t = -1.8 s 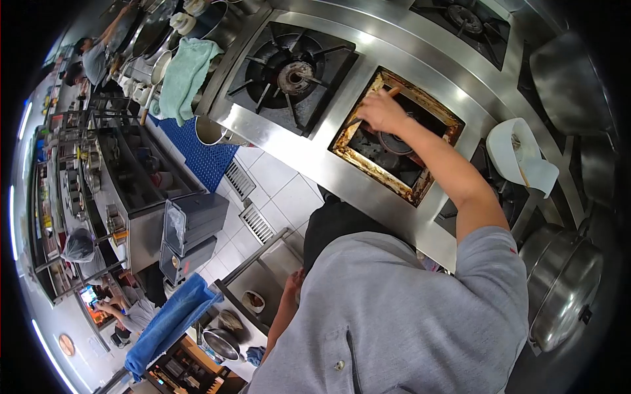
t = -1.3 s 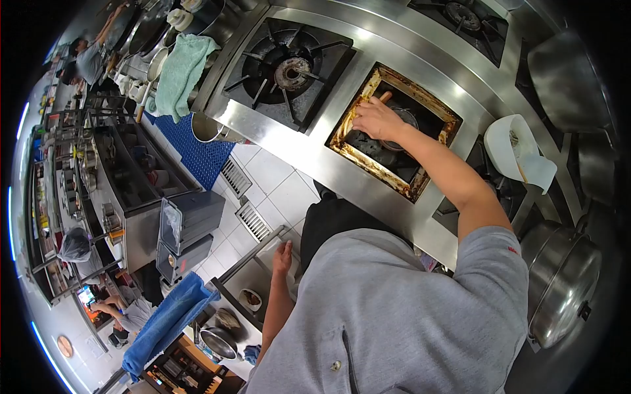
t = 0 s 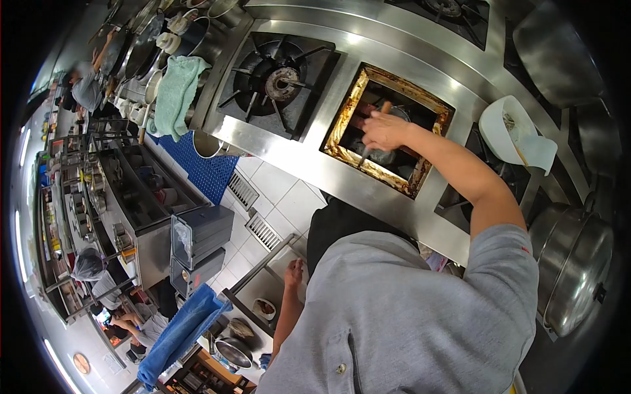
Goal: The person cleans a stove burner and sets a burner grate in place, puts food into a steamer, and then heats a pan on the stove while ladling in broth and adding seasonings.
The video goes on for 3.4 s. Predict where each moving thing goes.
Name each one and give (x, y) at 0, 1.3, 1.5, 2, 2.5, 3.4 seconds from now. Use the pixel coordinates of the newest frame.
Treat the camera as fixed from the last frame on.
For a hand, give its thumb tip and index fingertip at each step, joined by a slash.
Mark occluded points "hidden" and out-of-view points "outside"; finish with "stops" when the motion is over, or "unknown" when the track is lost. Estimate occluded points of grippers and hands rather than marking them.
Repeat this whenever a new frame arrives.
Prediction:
wooden-handled scraper knife: (375, 133) (394, 147) (405, 149) (414, 168) (394, 167) (413, 174)
left hand: (298, 258)/(302, 262) (291, 231)/(286, 228) (361, 222)/(354, 182) (425, 346)/(447, 309) (418, 353)/(440, 316) (350, 218)/(350, 206)
right hand: (370, 148)/(374, 145) (392, 162)/(395, 158) (397, 164)/(400, 159) (413, 171)/(411, 168) (400, 172)/(396, 167) (414, 176)/(415, 176)

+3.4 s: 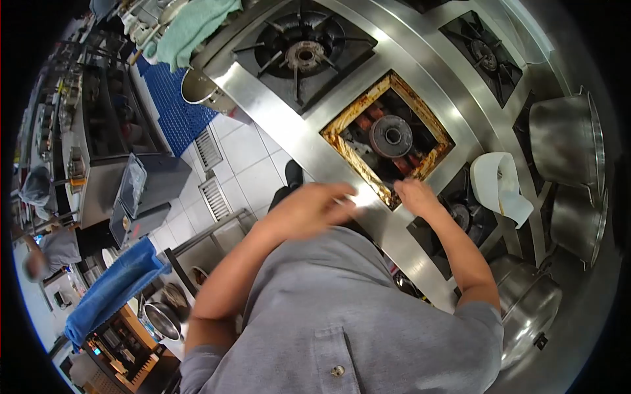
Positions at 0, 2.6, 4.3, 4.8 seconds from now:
wooden-handled scraper knife: (401, 187) hidden hidden (368, 149)
white paper towel: hidden hidden outside (152, 352)

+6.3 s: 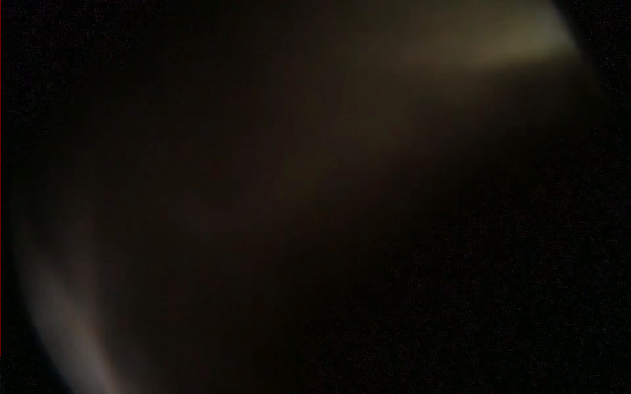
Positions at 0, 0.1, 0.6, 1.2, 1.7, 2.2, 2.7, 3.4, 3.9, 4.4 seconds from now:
white paper towel: (315, 197) (336, 179) (528, 161) (328, 112) (402, 100) (228, 118) (272, 160) (474, 54) (324, 146) (174, 202)
left hand: (459, 138)/(450, 102) (468, 132)/(460, 97) (458, 88)/(448, 60) (434, 52)/(426, 27) (407, 25)/(398, 3) (401, 15)/outside (373, 12)/outside outside (431, 1)/outside (176, 255)/(151, 219)
right hand: (395, 140)/(396, 135) (401, 141)/(402, 135) (402, 134)/(403, 129) (401, 135)/(400, 131) (377, 139)/(378, 131) (383, 139)/(385, 131) (387, 140)/(389, 132) (363, 120)/(365, 115) (334, 112)/(334, 107) (341, 87)/(341, 85)

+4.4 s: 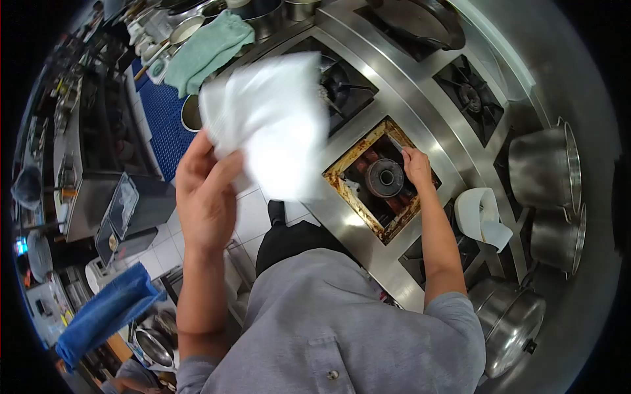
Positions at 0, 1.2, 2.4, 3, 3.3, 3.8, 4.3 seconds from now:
wooden-handled scraper knife: (403, 150) (382, 136) (378, 150) (417, 179) (425, 202) (422, 201) (419, 198)
white paper towel: (271, 123) (225, 265) (234, 264) (230, 256) (243, 193) (311, 139) (293, 113)
left hand: (238, 158)/(237, 120) (210, 266)/(209, 256) (215, 264)/(215, 255) (215, 249)/(214, 242) (231, 198)/(233, 185) (286, 124)/(307, 117) (270, 99)/(289, 93)
right hand: (405, 150)/(406, 148) (388, 143)/(380, 140) (378, 165)/(379, 165) (418, 188)/(416, 181) (422, 205)/(426, 200) (420, 199)/(418, 201) (418, 199)/(417, 202)

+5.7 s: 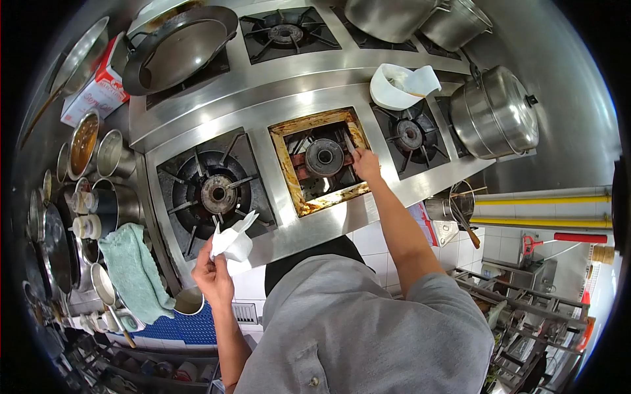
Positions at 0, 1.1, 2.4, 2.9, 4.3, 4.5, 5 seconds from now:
wooden-handled scraper knife: (353, 151) (353, 122) (361, 147) (369, 159) hidden hidden (347, 141)
white paper towel: (234, 242) (241, 255) (389, 323) (380, 318) (338, 329) (330, 332) (357, 324)
left hand: (218, 255)/(215, 238) (228, 270)/(219, 258) (393, 333)/(387, 334) (385, 328)/(376, 329) (345, 336)/(337, 336) (336, 340)/(327, 339) (358, 333)/(352, 333)
right hand: (354, 152)/(355, 155) (368, 138)/(368, 138) (365, 150)/(360, 139) (371, 162)/(369, 152) (355, 165)/(355, 154) (356, 144)/(353, 137) (352, 141)/(353, 135)

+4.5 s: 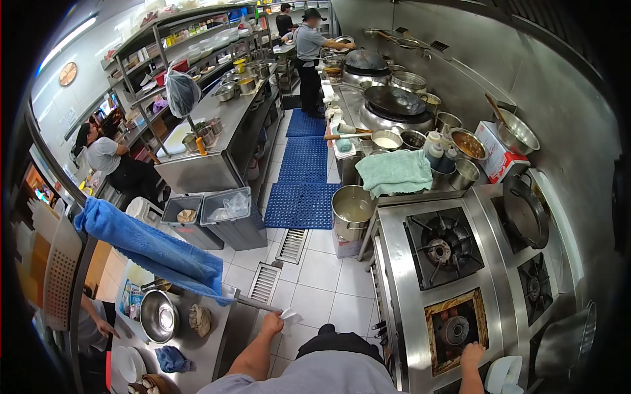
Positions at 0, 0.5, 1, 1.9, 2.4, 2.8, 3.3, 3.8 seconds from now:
wooden-handled scraper knife: hidden (479, 336) (474, 311) (463, 335) (473, 335) (480, 335) (476, 311) (456, 316)
white paper towel: (290, 318) (280, 346) (288, 351) (288, 361) (278, 366) (284, 370) (303, 320) (320, 268)
left hand: (280, 320)/(281, 313) (271, 343)/(271, 338) (276, 353)/(276, 345) (281, 366)/(278, 357) (270, 368)/(267, 360) (277, 370)/(274, 366) (296, 323)/(295, 315) (326, 269)/(323, 269)
right hand: (465, 353)/(469, 350) (480, 338)/(483, 339) (473, 313)/(475, 311) (467, 335)/(468, 334) (474, 306)/(476, 301) (480, 336)/(479, 339) (477, 311)/(474, 315) (456, 317)/(454, 322)

